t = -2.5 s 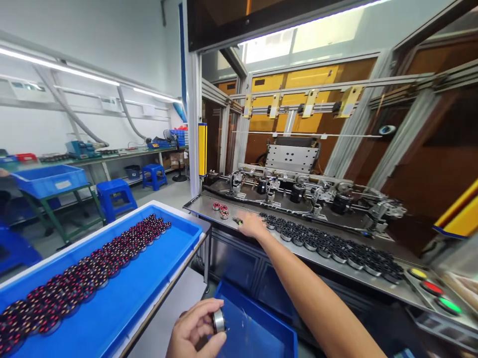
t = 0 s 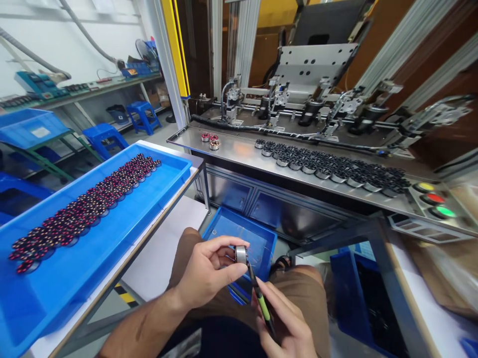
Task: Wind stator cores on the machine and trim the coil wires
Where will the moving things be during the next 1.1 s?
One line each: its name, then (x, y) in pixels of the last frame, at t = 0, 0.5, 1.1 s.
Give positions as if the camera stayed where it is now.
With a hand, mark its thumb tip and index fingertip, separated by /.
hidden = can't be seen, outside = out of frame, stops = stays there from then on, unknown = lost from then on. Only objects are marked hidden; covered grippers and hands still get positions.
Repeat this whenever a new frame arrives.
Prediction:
copper-wound stator core: (240, 256) (241, 260) (242, 269)
left hand: (248, 269)/(248, 245) (240, 259)/(244, 252) (244, 268)/(247, 262)

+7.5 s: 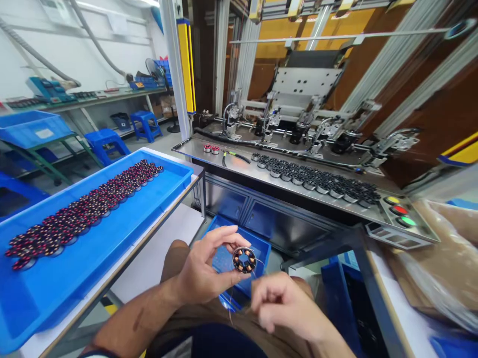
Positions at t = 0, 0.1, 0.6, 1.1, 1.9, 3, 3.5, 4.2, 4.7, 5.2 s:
copper-wound stator core: (243, 260) (245, 264) (253, 270) (253, 280) (253, 274) (253, 284) (248, 279) (256, 278) (259, 278) (264, 286)
left hand: (250, 275)/(238, 227) (249, 274)/(243, 233) (256, 292)/(251, 241) (259, 307)/(252, 246) (258, 308)/(262, 263) (257, 292)/(263, 269) (252, 292)/(257, 264) (257, 293)/(268, 266) (264, 296)/(272, 267) (275, 317)/(276, 282)
right hand: (260, 318)/(257, 316) (249, 299)/(244, 297) (267, 315)/(262, 317) (265, 312)/(276, 334) (272, 285)/(273, 304) (269, 270)/(267, 284) (264, 281)/(263, 294) (277, 283)/(271, 284) (284, 299)/(283, 287) (275, 301)/(269, 305)

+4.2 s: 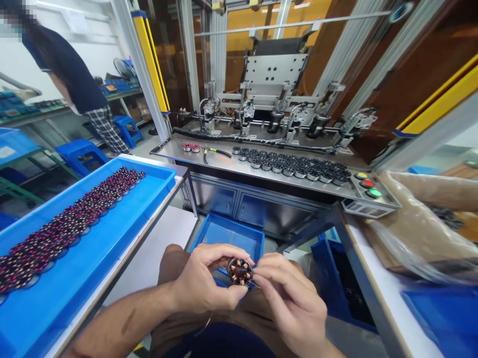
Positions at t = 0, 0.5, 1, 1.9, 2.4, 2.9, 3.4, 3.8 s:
copper-wound stator core: (240, 271) (242, 272) (245, 279) (248, 270) (245, 262) (248, 281) (247, 274) (245, 271)
left hand: (242, 286)/(250, 258) (248, 288)/(254, 259) (257, 308)/(258, 273) (259, 303)/(255, 258) (235, 277)/(251, 256) (239, 275)/(247, 272) (252, 297)/(243, 267) (253, 295)/(241, 264)
right hand: (259, 273)/(252, 276) (265, 288)/(262, 277) (257, 292)/(248, 298) (265, 270)/(258, 279) (267, 264)/(261, 277) (264, 277)/(256, 288) (258, 261)/(258, 289) (251, 260)/(254, 283)

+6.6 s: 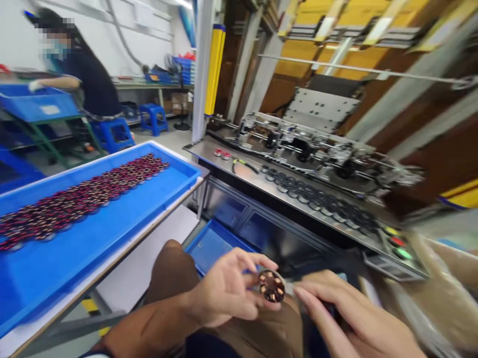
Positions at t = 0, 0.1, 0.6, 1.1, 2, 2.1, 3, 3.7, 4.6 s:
copper-wound stator core: (271, 286) (275, 292) (284, 308) (284, 293) (291, 291) (291, 291) (276, 299) (269, 299) (204, 243)
left hand: (259, 318)/(258, 264) (247, 285)/(262, 261) (250, 264)/(270, 264) (284, 312)/(282, 279) (263, 256)/(258, 243) (277, 288)/(269, 256) (280, 318)/(280, 295) (263, 301)/(290, 291) (209, 250)/(212, 233)
right hand: (305, 300)/(298, 305) (302, 295)/(295, 305) (310, 292)/(303, 318) (311, 288)/(307, 308) (287, 294)/(302, 280) (289, 295)/(304, 281) (331, 311)/(317, 294) (286, 316)/(288, 319) (236, 164)/(242, 158)

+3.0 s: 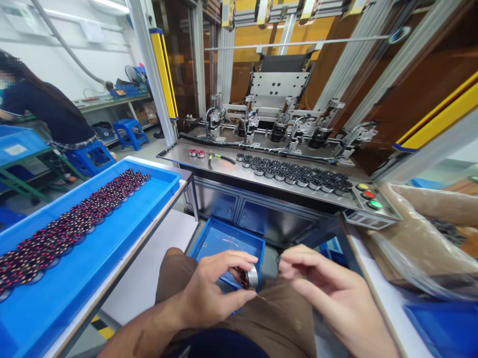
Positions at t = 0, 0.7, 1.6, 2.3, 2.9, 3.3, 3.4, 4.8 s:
copper-wound stator core: (248, 275) (241, 277) (185, 244) (192, 248) (235, 261) (233, 262) (232, 262) (231, 273)
green and black wire cutters: (217, 158) (217, 158) (217, 158) (249, 209) (258, 306) (256, 305) (258, 300) (252, 305)
left hand: (254, 292)/(250, 271) (238, 281)/(254, 265) (188, 249)/(191, 233) (197, 254)/(197, 237) (240, 270)/(239, 249) (240, 272)/(238, 251) (239, 272)/(237, 250) (233, 280)/(237, 265)
right hand: (283, 272)/(276, 260) (252, 288)/(254, 290) (209, 160)/(213, 154) (250, 209)/(232, 207) (259, 326)/(249, 283) (259, 323)/(246, 285) (261, 322)/(247, 284) (254, 318)/(243, 278)

